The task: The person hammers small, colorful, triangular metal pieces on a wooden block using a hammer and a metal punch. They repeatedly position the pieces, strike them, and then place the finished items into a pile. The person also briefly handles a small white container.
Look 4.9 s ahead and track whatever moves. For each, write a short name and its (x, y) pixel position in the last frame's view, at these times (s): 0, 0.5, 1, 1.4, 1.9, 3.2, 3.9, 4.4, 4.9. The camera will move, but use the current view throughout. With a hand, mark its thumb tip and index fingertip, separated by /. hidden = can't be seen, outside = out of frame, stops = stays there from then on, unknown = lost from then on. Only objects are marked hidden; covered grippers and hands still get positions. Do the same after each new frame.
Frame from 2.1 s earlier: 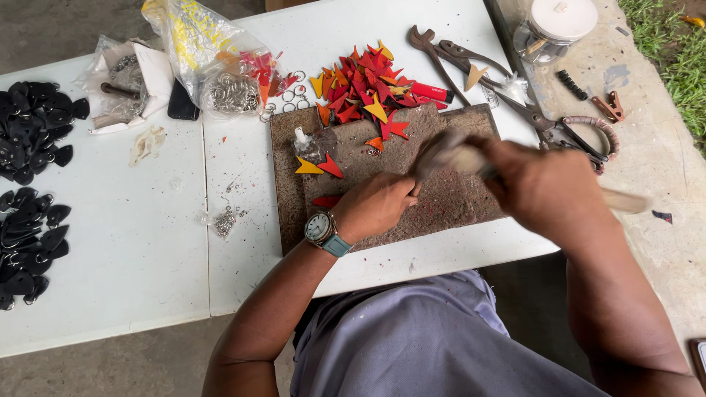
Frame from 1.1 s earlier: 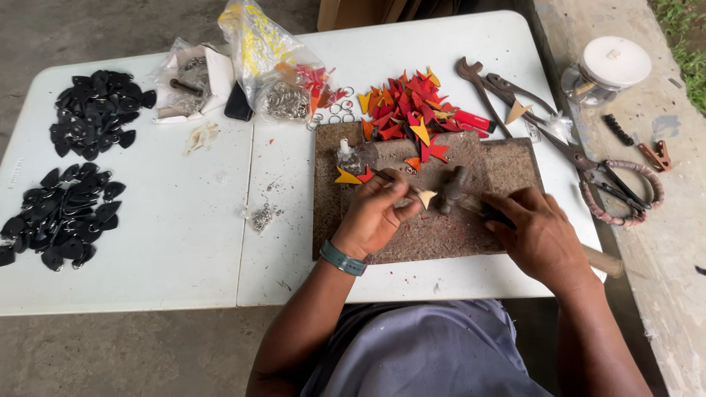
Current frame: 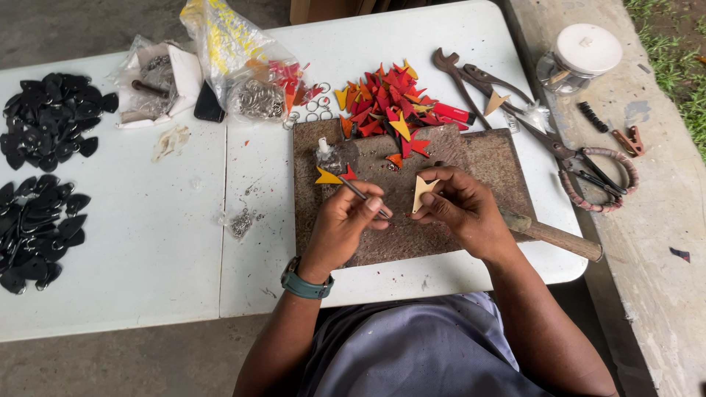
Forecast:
ball-peen hammer with wooden handle: (518, 223) (518, 223) (518, 223) (518, 223) (510, 221) (536, 161) (555, 191) (526, 212) (530, 212)
thin metal punch: (364, 197) (313, 194) (364, 197) (370, 203) (386, 190) (417, 195) (415, 194) (375, 175) (378, 179)
tan arrowhead-shaped piece: (424, 192) (419, 132) stops
red arrowhead-shaped piece: (350, 174) (349, 178) (378, 186) (402, 192) (402, 197) hidden hidden (405, 181) (413, 177)
left hand: (377, 201)/(382, 193) (327, 194)/(324, 191) (380, 204)/(377, 201) (383, 214)/(376, 213) (397, 198)/(391, 201) (411, 211)/(415, 191) (415, 207)/(411, 201) (375, 178)/(378, 175) (380, 181)/(385, 175)
right hand: (426, 198)/(420, 175) (360, 191)/(357, 171) (410, 193)/(409, 183) (407, 202)/(410, 189) (451, 214)/(459, 184) (504, 162)/(524, 161) (497, 180)/(507, 157) (466, 209)/(470, 175) (433, 179)/(419, 158)

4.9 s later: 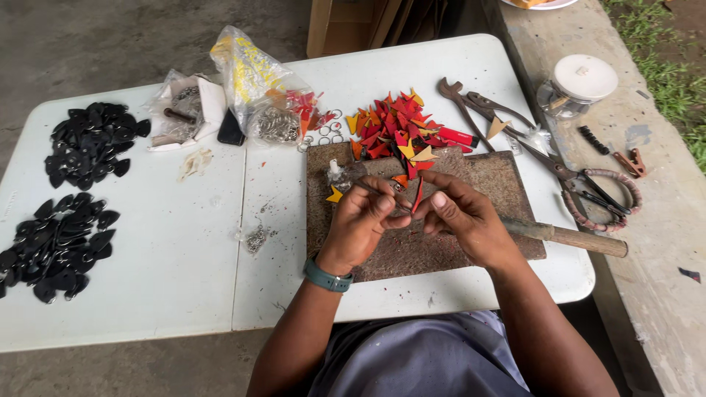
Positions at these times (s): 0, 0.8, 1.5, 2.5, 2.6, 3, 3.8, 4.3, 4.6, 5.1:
ball-peen hammer with wooden handle: (535, 230) (535, 230) (535, 230) (528, 206) (534, 197) (553, 190) (544, 182) (545, 179) (630, 162) (542, 232)
thin metal punch: (385, 197) (390, 219) (327, 219) (415, 209) (417, 210) (419, 212) (427, 212) (439, 223) (439, 222) (399, 197)
red arrowhead-shaped piece: (418, 195) (422, 200) (412, 179) stops
yellow arrowhead-shaped piece: (335, 195) (335, 195) (342, 197) (426, 235) (426, 235) (426, 235) hidden hidden hidden (418, 214)
left hand: (387, 199)/(391, 193) (398, 223)/(403, 209) (341, 220)/(340, 218) (431, 224)/(427, 224) (432, 227)/(429, 227) (430, 229)/(426, 225) (440, 226)/(425, 222) (441, 232)/(437, 218) (440, 233)/(435, 221) (416, 205)/(414, 205)
right hand: (437, 197)/(424, 178) (419, 215)/(415, 195) (352, 203)/(351, 192) (503, 203)/(502, 197) (510, 208)/(522, 179) (523, 200)/(549, 183) (522, 189)/(533, 170) (515, 178)/(523, 174) (564, 170)/(565, 159) (484, 218)/(481, 187)

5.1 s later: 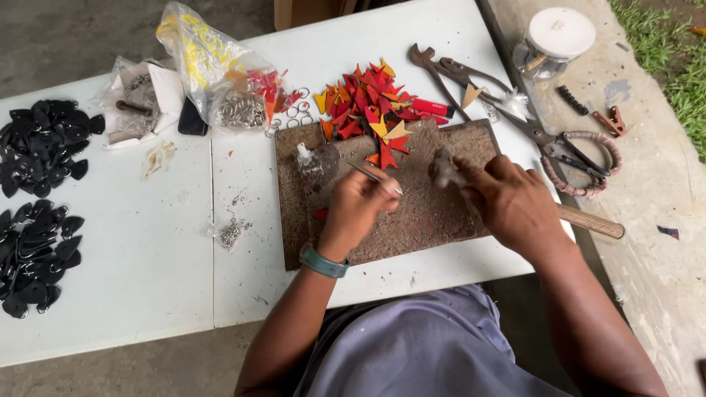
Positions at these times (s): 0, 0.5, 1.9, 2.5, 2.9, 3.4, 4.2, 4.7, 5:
ball-peen hammer with wooden handle: (521, 202) (505, 196) stops
thin metal punch: (374, 178) (360, 179) (322, 223) (357, 200) (343, 205) (335, 208) (356, 216) (336, 216) (359, 202)
yellow arrowhead-shaped piece: (396, 193) (396, 184) (407, 139) stops
red arrowhead-shaped piece: (321, 214) (321, 214) (321, 214) (398, 224) hidden hidden (390, 207) (393, 210) (396, 213)
left hand: (392, 185)/(390, 184) (373, 187)/(378, 181) (332, 221)/(324, 213) (376, 199)/(370, 205) (355, 217)/(346, 213) (352, 218)/(345, 212) (366, 222)/(358, 221) (352, 220)/(349, 220) (374, 209)/(368, 211)
right hand: (462, 192)/(458, 160) (407, 180)/(392, 168) (372, 292)/(362, 269) (411, 225)/(410, 204) (402, 236)/(389, 229) (409, 229)/(389, 220) (392, 223)/(393, 180) (400, 225)/(389, 219) (429, 213)/(424, 187)

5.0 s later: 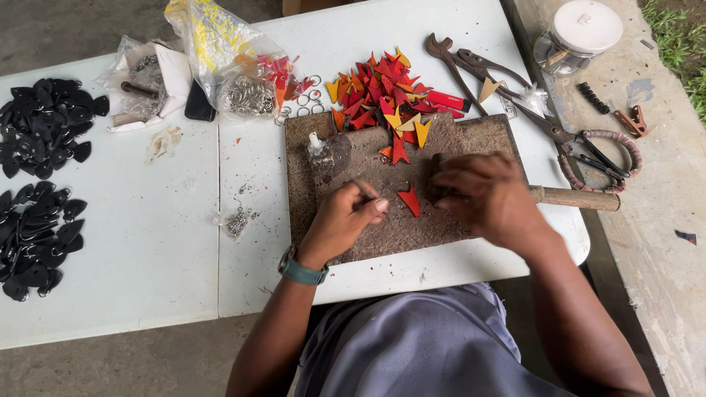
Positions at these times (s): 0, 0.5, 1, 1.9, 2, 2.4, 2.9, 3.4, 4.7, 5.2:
ball-peen hammer with wooden handle: (524, 194) (516, 175) (550, 139) (561, 189) (560, 194) (545, 207) (542, 202) stops
thin metal punch: (368, 195) (409, 186) (415, 190) (416, 196) (390, 177) (372, 155) (378, 165) (382, 195) (359, 197) (359, 197)
red arrowhead-shaped piece: (409, 200) (409, 200) (409, 200) (410, 184) (411, 183) (403, 157) (412, 157) (405, 158) stops
left hand: (384, 203)/(377, 205) (418, 202)/(412, 195) (422, 206)/(414, 199) (419, 206)/(412, 202) (408, 185)/(403, 183) (392, 160)/(387, 154) (398, 173)/(388, 172) (396, 186)/(384, 200) (473, 294)/(471, 288) (505, 266)/(514, 266)
right hand: (442, 208)/(438, 182) (494, 187)/(502, 165) (525, 151)/(542, 132) (512, 181)/(523, 153) (513, 178)/(523, 148) (491, 186)/(497, 152) (412, 168)/(411, 153) (430, 175)/(430, 152) (400, 163)/(400, 155) (428, 126)/(426, 118)

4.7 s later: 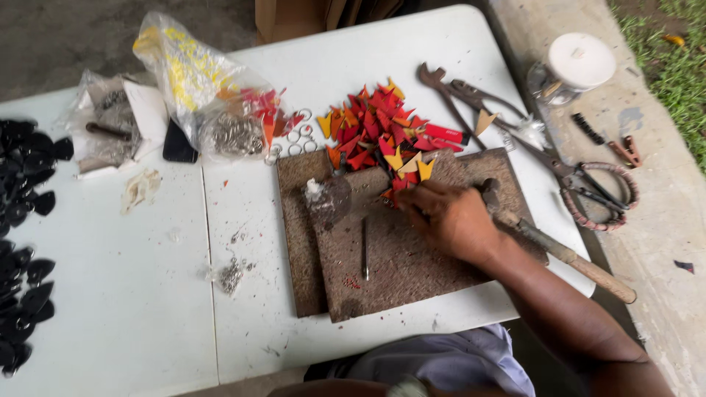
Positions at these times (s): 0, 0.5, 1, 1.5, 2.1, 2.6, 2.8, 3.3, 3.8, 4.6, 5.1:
ball-peen hammer with wooden handle: (552, 246) (552, 246) (552, 246) (552, 246) (552, 246) (555, 209) (535, 190) (534, 194) (485, 107) (484, 126) (484, 126)
thin metal punch: (365, 248) (365, 248) (365, 248) (365, 248) (365, 248) (379, 244) (383, 244) (364, 233) (361, 228) (414, 213) (410, 226)
left hand: (497, 356)/(493, 346) (530, 328)/(536, 324) (462, 193)/(495, 192) (463, 219)/(442, 130) (405, 233)/(384, 204) (377, 232)/(366, 234) (389, 235)/(359, 244) (370, 245)/(356, 252) (365, 240)/(356, 245) (414, 229)/(408, 233) (405, 233)/(400, 229)
right hand: (403, 206)/(403, 196) (429, 163)/(425, 154) (457, 138)/(416, 149) (472, 237)/(464, 135) (469, 222)/(474, 170) (527, 196)/(535, 173) (527, 190)/(534, 164) (526, 201)/(538, 172) (470, 112)/(474, 84) (446, 195)/(440, 174) (516, 79)/(590, 16)

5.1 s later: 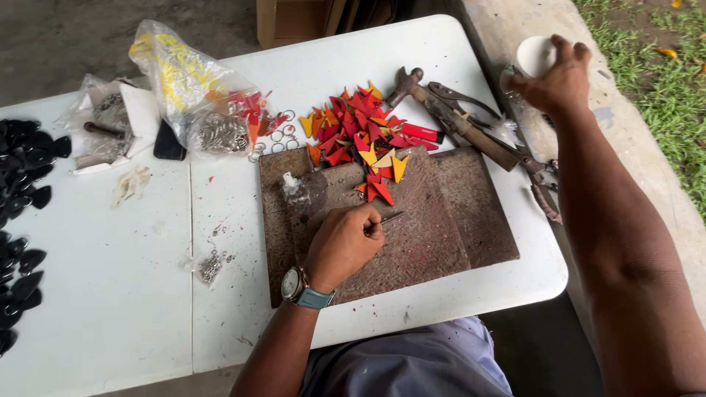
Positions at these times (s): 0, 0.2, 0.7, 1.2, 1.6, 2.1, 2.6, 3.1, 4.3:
thin metal punch: (384, 219) (385, 223) (377, 225) (367, 227) (367, 227) (377, 189) (352, 260) hidden hidden
clear plastic jar: (525, 79) (531, 79) (429, 226) (382, 267) (347, 274) (357, 260) (354, 259) (362, 267) (365, 261)
white round jar lid: (541, 56) (551, 55) (444, 208) (440, 212) (427, 197) (407, 213) (417, 203) (370, 262) (389, 260)
left hand: (381, 227)/(376, 224) (374, 230)/(371, 226) (433, 289)/(386, 205) (385, 315)/(363, 229) (351, 318)/(329, 236) (366, 305)/(331, 227) (365, 300)/(331, 225) (373, 307)/(353, 224) (341, 251)/(358, 218)
right hand: (489, 81)/(557, 21) (506, 81)/(572, 18) (422, 256)/(446, 172) (418, 265)/(439, 180) (395, 233)/(395, 197) (402, 197)/(400, 188) (401, 233)/(409, 168) (370, 316)/(347, 244) (362, 307)/(373, 230)

